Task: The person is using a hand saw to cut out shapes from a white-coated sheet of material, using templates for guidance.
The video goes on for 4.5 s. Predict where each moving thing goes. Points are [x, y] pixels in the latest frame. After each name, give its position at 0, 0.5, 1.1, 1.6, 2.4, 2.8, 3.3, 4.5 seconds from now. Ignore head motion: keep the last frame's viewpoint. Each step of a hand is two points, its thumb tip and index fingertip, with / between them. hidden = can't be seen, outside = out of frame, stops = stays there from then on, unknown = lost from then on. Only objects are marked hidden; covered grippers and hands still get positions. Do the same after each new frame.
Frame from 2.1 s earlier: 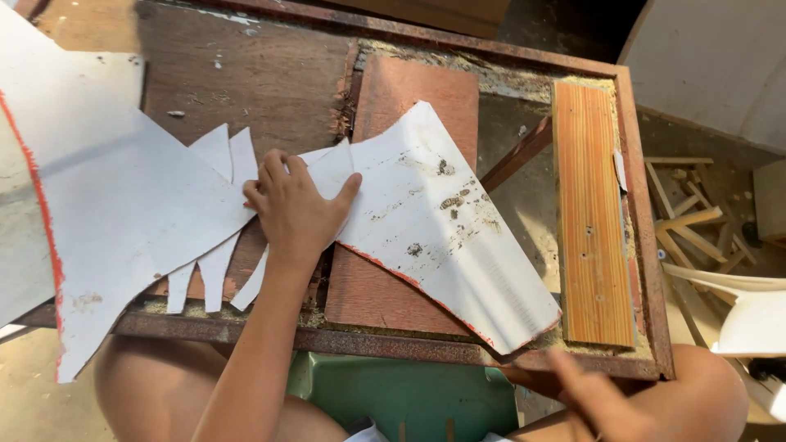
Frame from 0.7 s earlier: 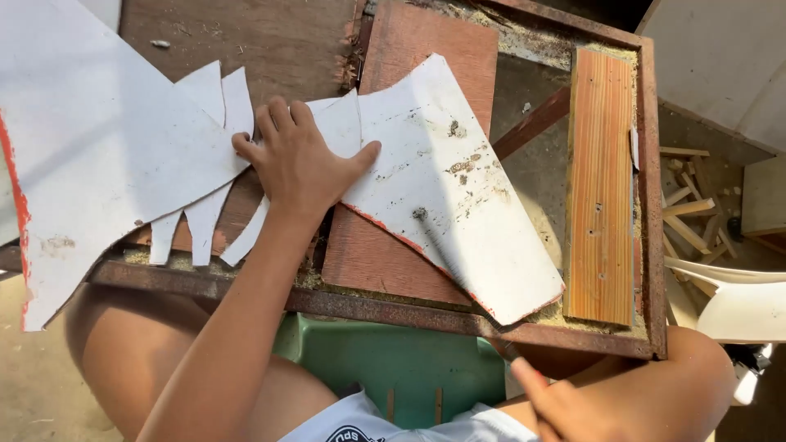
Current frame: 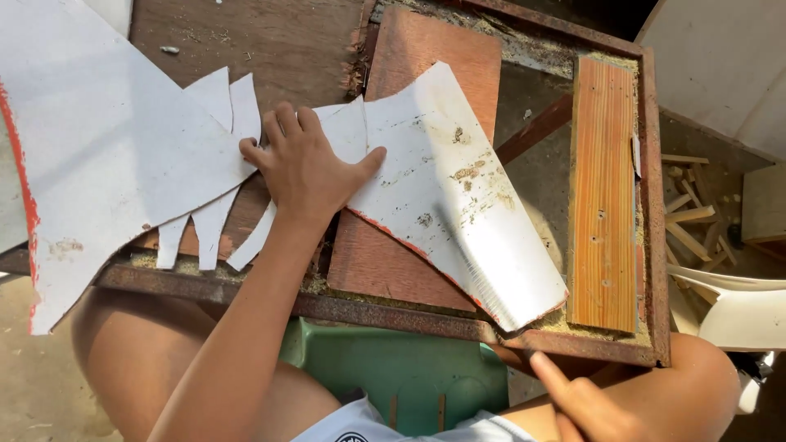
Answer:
red-handled hand saw: [516, 329] [518, 319] [542, 303] [550, 298] [539, 299] [535, 300] [544, 305] [558, 284]
right hand: [565, 409]/[538, 357] [561, 383]/[543, 334] [584, 386]/[562, 341] [585, 375]/[568, 326] [587, 376]/[569, 327] [581, 376]/[566, 327] [585, 371]/[568, 322] [597, 360]/[574, 309]

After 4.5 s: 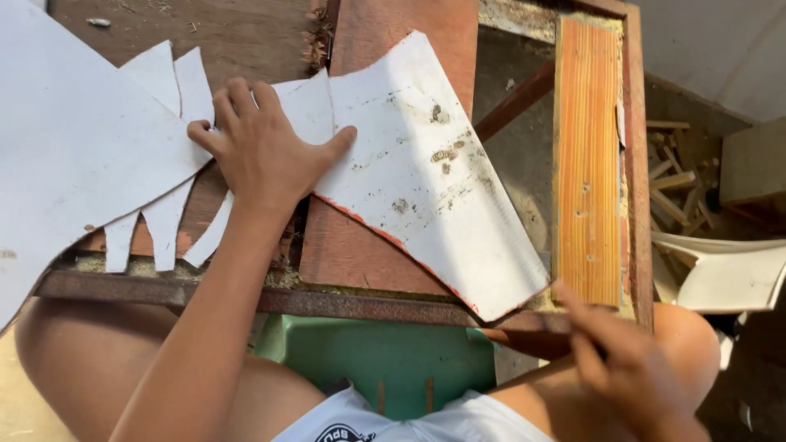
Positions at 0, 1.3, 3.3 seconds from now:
red-handled hand saw: [543, 264] [744, 329] [752, 316]
stained white sheet with red edge: [424, 176] outside [422, 164]
white leaf-shaped template: [300, 115] outside [273, 195]
left hand: [353, 132]/[263, 98] outside [307, 191]/[250, 203]
right hand: [583, 339]/[560, 288] [740, 375]/[746, 338] [725, 380]/[753, 349]

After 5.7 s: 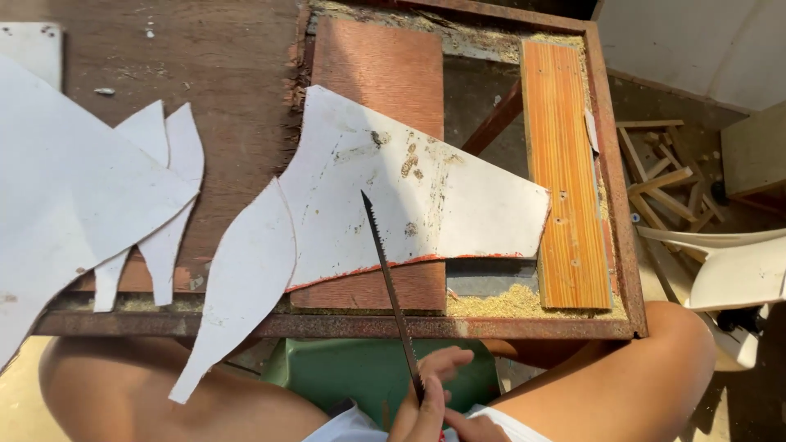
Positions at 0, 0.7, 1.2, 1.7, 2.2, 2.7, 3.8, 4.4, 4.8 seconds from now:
red-handled hand saw: hidden [520, 280] [509, 273] [487, 298] [480, 302] [461, 275] [443, 257] [446, 261] [495, 225]
left hand: [419, 372]/[464, 360] [368, 212]/[330, 166] [369, 211]/[332, 164] [367, 213]/[329, 166] [368, 211]/[331, 164] [371, 212]/[335, 164] [355, 216]/[328, 174] stops

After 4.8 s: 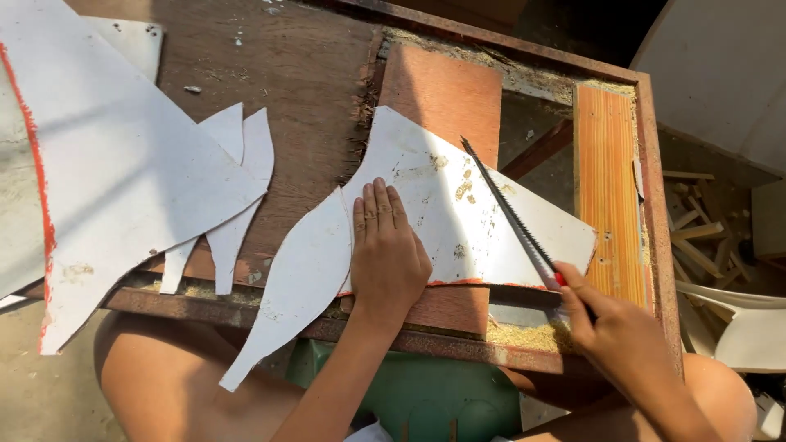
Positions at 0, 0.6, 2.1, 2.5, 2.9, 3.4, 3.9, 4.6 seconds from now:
red-handled hand saw: [542, 254] [544, 302] [725, 339] [658, 287] [603, 211] [553, 210] [551, 212] [547, 221]
white leaf-shaped template: [305, 274] [305, 274] [305, 274] [305, 274] [323, 265] [411, 181] [415, 184] [421, 198]
left hand: [410, 231]/[390, 189] [410, 229]/[391, 187] [439, 152]/[431, 122] [315, 272]/[263, 217] [280, 264]/[270, 264] [358, 164]/[357, 167] [383, 184]/[387, 145] [414, 253]/[391, 168]
right hand: [559, 306]/[550, 270] [571, 348]/[562, 315] [744, 379]/[734, 364] [639, 320]/[653, 344] [601, 247]/[607, 216] [558, 245]/[573, 211] [537, 276]/[570, 207] [534, 293]/[566, 205]

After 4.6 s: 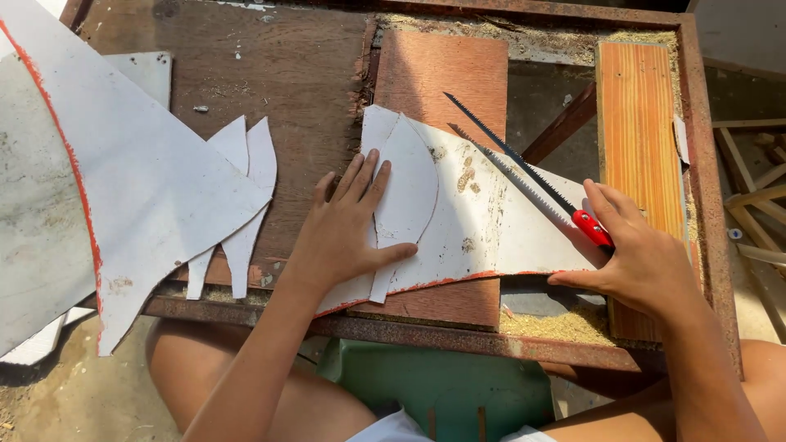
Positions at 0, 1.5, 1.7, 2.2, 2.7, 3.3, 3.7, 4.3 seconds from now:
red-handled hand saw: [562, 203] [628, 207] [626, 196] [784, 187] [711, 179] [698, 174] [685, 170] [427, 91]
stained white sheet with red edge: [452, 215] [450, 228] [443, 216] [391, 188] stops
white leaf-shaped template: [403, 196] [359, 195] [329, 176] [255, 196] [331, 203] [352, 229] [351, 233] [343, 237]
left hand: [416, 248]/[386, 163] [378, 241]/[324, 208] [357, 221]/[318, 219] [305, 228]/[281, 238] [330, 244]/[334, 241] [370, 263]/[329, 252] [386, 273]/[344, 205] [387, 281]/[338, 211]
right hand: [550, 281]/[585, 183] [626, 232]/[638, 229] [620, 227]/[630, 227] [731, 218]/[719, 229] [679, 217]/[661, 224] [669, 218]/[651, 224] [662, 215]/[645, 220] [449, 128]/[435, 87]

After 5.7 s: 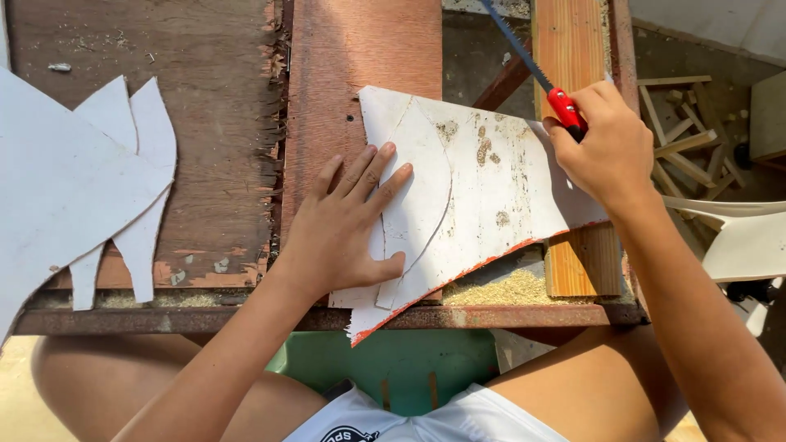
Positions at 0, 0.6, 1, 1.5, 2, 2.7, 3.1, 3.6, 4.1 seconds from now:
red-handled hand saw: [543, 80] [520, 93] [524, 94] [525, 94] [525, 96] [525, 87] [565, 114] [497, 106] [483, 156]
left hand: [402, 255]/[409, 169] [396, 263]/[396, 169] [396, 270]/[394, 175] [400, 269]/[409, 135] [398, 272]/[405, 140] [386, 128]/[409, 117] [415, 165]/[405, 156] [405, 162]/[408, 144] [406, 160]/[411, 138]
right hand: [548, 122]/[563, 119] [526, 121]/[536, 122] [532, 124]/[543, 120] [534, 127]/[537, 103] [533, 126]/[536, 108] [536, 121]/[547, 90] [567, 140]/[565, 136] [515, 129]/[509, 121] [482, 103]/[482, 106]

